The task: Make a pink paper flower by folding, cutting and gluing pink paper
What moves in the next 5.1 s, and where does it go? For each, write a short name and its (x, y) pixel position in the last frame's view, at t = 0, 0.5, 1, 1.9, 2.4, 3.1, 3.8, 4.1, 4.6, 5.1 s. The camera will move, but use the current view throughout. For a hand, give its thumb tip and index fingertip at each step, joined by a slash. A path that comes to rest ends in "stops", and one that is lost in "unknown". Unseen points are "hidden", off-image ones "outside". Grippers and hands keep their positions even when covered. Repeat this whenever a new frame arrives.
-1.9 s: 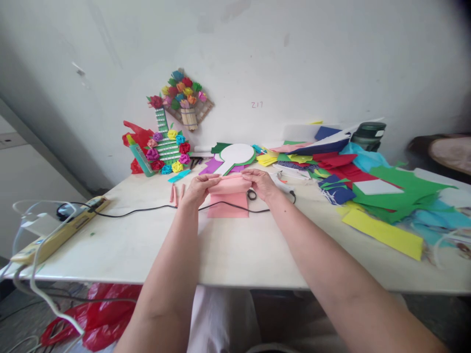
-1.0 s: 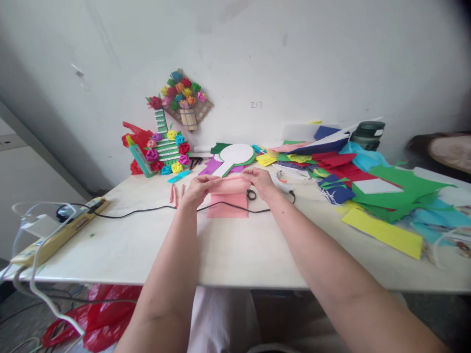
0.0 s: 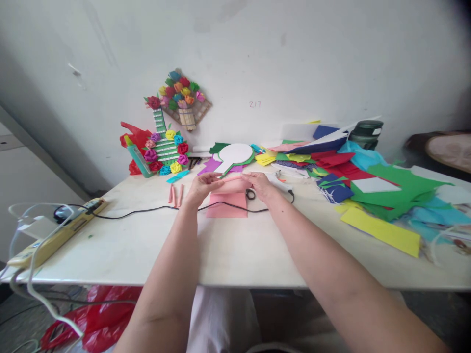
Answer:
pink paper strip: (229, 191) (229, 198) (229, 192) (222, 189) (227, 184) (222, 185) (227, 176) (228, 178) (228, 182) (228, 183)
white hot glue gun: (278, 183) (278, 183) (278, 183) (278, 183) (278, 183) (278, 183) (278, 183) (278, 183) (268, 181) (268, 178)
left hand: (224, 185)/(223, 175) (228, 191)/(227, 190) (224, 185)/(222, 188) (210, 174)/(208, 178) (205, 173)/(202, 176) (212, 174)/(214, 174) (210, 175)/(208, 178) (213, 176)/(210, 180) (216, 178)/(212, 182) (217, 178)/(213, 182)
right hand: (241, 175)/(241, 178) (233, 183)/(233, 188) (234, 179)/(232, 181) (234, 198)/(236, 191) (242, 178)/(244, 181) (234, 188)/(241, 193) (251, 179)/(250, 180) (260, 176)/(260, 173) (270, 182)/(279, 176) (274, 184)/(278, 180)

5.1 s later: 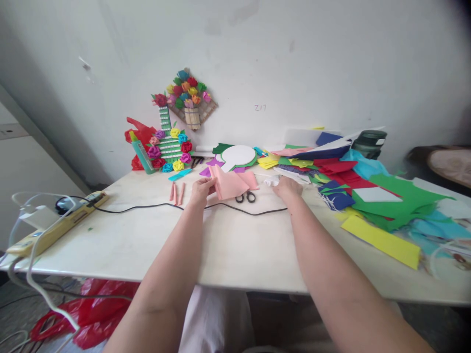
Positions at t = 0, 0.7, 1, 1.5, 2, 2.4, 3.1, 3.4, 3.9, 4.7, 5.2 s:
white hot glue gun: (272, 181) (258, 164) (262, 163) (248, 173) (245, 173) (243, 174) (242, 175) (242, 175) (241, 175) (246, 172) (285, 163)
left hand: (219, 178)/(215, 182) (219, 178)/(217, 180) (217, 176)/(216, 180) (227, 182)/(227, 184) (228, 182)/(228, 184) (228, 181)/(228, 183) (226, 178)/(226, 180) (225, 178)/(225, 179) (224, 177)/(224, 179) (223, 177)/(222, 178) (220, 177)/(218, 180)
right hand: (275, 187)/(279, 184) (250, 175)/(254, 177) (253, 173)/(253, 175) (241, 178)/(239, 180) (237, 178)/(235, 181) (236, 179)/(232, 181) (236, 179)/(232, 182) (235, 179)/(229, 180) (234, 180)/(230, 182) (233, 180)/(236, 176) (282, 173)/(282, 170)

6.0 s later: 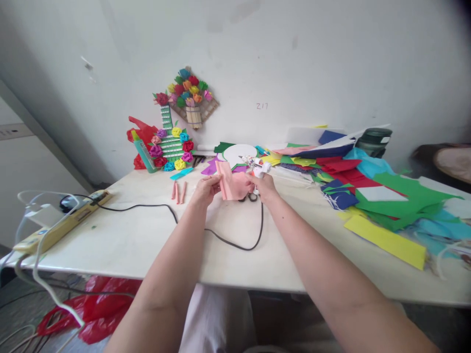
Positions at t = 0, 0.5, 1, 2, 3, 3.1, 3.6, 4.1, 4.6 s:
white hot glue gun: (258, 170) (251, 173) stops
right hand: (246, 174)/(248, 175) (237, 178)/(238, 177) (240, 176)/(242, 178) (240, 174)/(241, 187) (239, 175)/(244, 189) (239, 175)/(244, 189) (240, 174)/(245, 188) stops

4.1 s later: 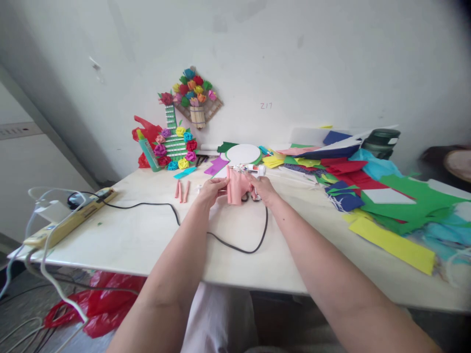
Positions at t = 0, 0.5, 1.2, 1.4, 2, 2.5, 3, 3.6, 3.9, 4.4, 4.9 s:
left hand: (230, 180)/(230, 183) (230, 181)/(229, 184) (227, 179)/(228, 182) (227, 178)/(228, 181) (225, 178)/(226, 179) (224, 177)/(225, 178) stops
right hand: (244, 172)/(250, 186) (244, 172)/(250, 185) (242, 174)/(247, 188) (241, 175)/(247, 189) (240, 176)/(245, 190) (238, 177)/(245, 192) stops

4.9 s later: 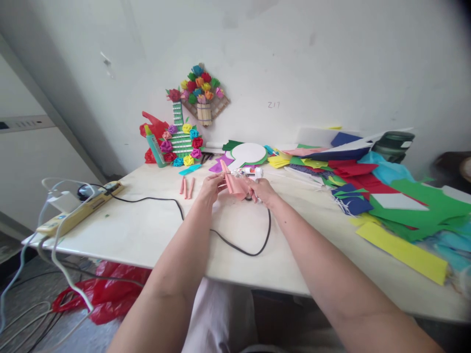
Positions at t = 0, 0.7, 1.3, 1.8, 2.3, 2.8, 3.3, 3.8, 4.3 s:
pink paper strip: (234, 184) (231, 183) (228, 183) (225, 181) (225, 181) (225, 182) (224, 181) (223, 179) (221, 177)
left hand: (227, 173)/(227, 175) (223, 173)/(223, 174) (221, 172)/(222, 173) (220, 172)/(220, 173) (220, 172)/(221, 173) (220, 172)/(221, 173) (219, 172)/(220, 173) (217, 171)/(218, 172) (216, 171)/(216, 171)

